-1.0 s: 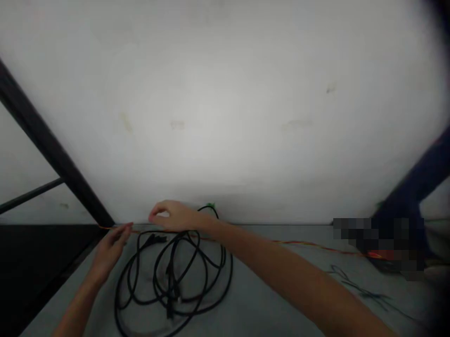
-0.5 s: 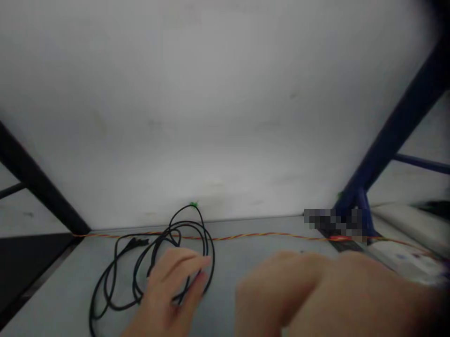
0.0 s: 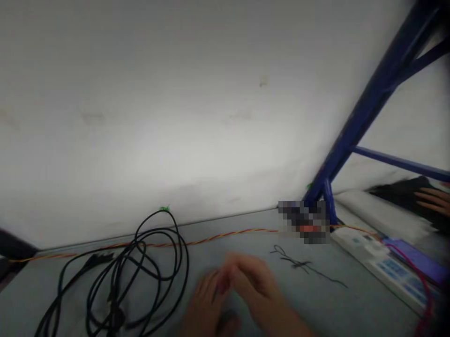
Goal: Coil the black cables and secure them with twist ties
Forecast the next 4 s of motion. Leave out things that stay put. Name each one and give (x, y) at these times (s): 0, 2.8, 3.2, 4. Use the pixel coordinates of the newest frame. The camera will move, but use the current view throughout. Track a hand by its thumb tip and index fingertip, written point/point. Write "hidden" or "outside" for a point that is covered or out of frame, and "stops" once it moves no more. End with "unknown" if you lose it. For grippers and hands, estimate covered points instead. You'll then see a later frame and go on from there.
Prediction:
black HDMI cable: (130, 290) (128, 304) (120, 290) (221, 278)

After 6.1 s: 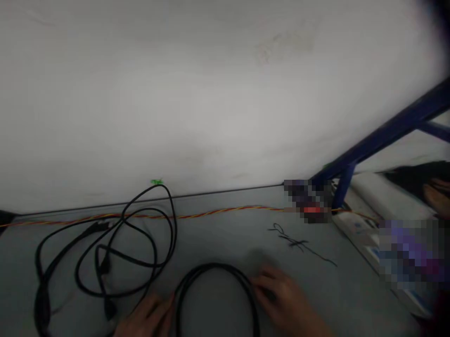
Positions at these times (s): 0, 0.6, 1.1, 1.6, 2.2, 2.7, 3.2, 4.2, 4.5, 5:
black HDMI cable: (217, 300) (214, 290) (222, 268) (232, 268) (221, 282) (222, 277) (221, 284) (231, 300) (232, 302) (227, 290)
right hand: (254, 285)/(245, 288) (241, 257)/(238, 256) (257, 253)/(249, 249) (243, 315)/(232, 316) (253, 261)/(249, 259) (242, 255)/(229, 239) (237, 253)/(222, 241) (214, 269)/(208, 269) (212, 283)/(207, 285) (214, 250)/(208, 251)

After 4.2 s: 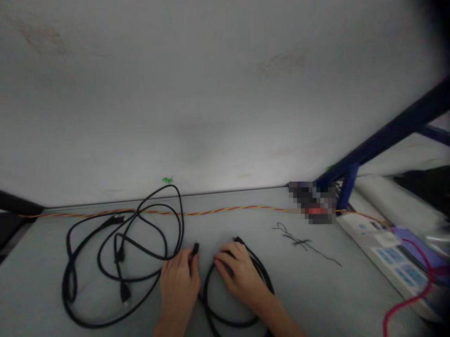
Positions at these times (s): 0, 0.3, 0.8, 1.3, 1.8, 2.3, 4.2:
black HDMI cable: (236, 290) (237, 292) (232, 281) (227, 281) (223, 292) (222, 299) (246, 317)
left hand: (193, 255)/(194, 253) (190, 248)/(190, 243) (218, 330)/(214, 291) (209, 307)/(206, 281) (202, 281)/(213, 270) (208, 280)/(214, 262) outside/(223, 312)
right hand: (220, 261)/(214, 260) (218, 274)/(213, 275) (220, 243)/(214, 243) (243, 258)/(240, 245) (239, 270)/(229, 266) (232, 278)/(214, 272) unknown

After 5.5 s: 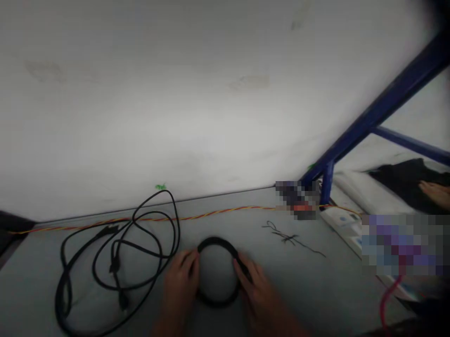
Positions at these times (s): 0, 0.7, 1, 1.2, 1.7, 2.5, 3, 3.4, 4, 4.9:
black HDMI cable: (217, 271) (213, 257) (212, 256) (209, 255) (206, 256) stops
long black twist tie: (309, 248) (309, 248) (309, 248) (309, 248) (309, 248) (305, 241) (311, 234) stops
short bent black twist tie: hidden hidden hidden hidden hidden (286, 235) (286, 235) (285, 234) (283, 233) (259, 249)
left hand: (196, 258)/(200, 250) (219, 278)/(223, 262) (207, 262)/(209, 241) (214, 263)/(215, 249) (225, 271)/(229, 257) (223, 271)/(227, 263) stops
right hand: (248, 290)/(231, 261) (235, 284)/(226, 252) (234, 281)/(225, 256) (237, 284)/(226, 256) (241, 271)/(235, 235) (314, 249)/(311, 250) (320, 248)/(317, 245) (289, 233)/(287, 229) (281, 230)/(279, 231) (277, 223)/(276, 223)

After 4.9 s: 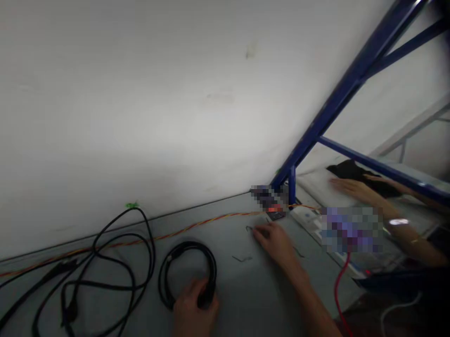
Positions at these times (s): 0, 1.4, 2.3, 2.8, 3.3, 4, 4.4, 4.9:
black HDMI cable: (187, 276) (188, 276) (190, 281) (191, 289) (188, 287) (190, 288) stops
short bent black twist tie: (242, 259) (240, 263) (218, 293) (219, 298) (218, 308) (210, 310) (207, 288) (237, 265)
hooked black twist tie: (251, 229) hidden (273, 259) stops
left hand: (209, 292)/(212, 283) (208, 296)/(212, 284) (210, 307)/(213, 296) (205, 319)/(204, 309) (201, 319)/(208, 314) (197, 325)/(207, 319) (198, 328)/(207, 322) (196, 332)/(203, 326)
right hand: (256, 231)/(255, 230) (249, 263)/(244, 263) (225, 292)/(218, 294) (220, 299)/(217, 279) (225, 312)/(216, 284) (224, 333)/(205, 301) (213, 298)/(199, 281) (241, 277)/(235, 263)

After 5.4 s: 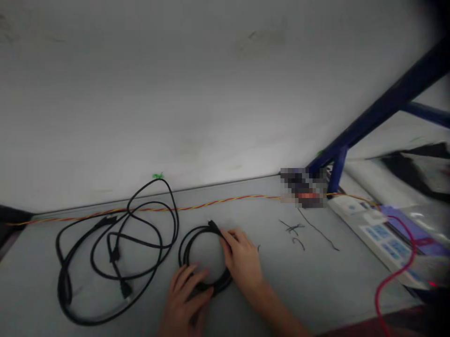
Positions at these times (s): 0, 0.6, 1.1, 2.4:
black HDMI cable: (205, 259) (202, 261) (200, 265) (211, 302)
left hand: (199, 294)/(214, 291) (186, 277)/(177, 258) (182, 271)/(180, 249) (190, 310)/(194, 285)
right hand: (226, 239)/(218, 231) (226, 260)/(223, 252) (221, 246)/(216, 236) (234, 297)/(223, 282)

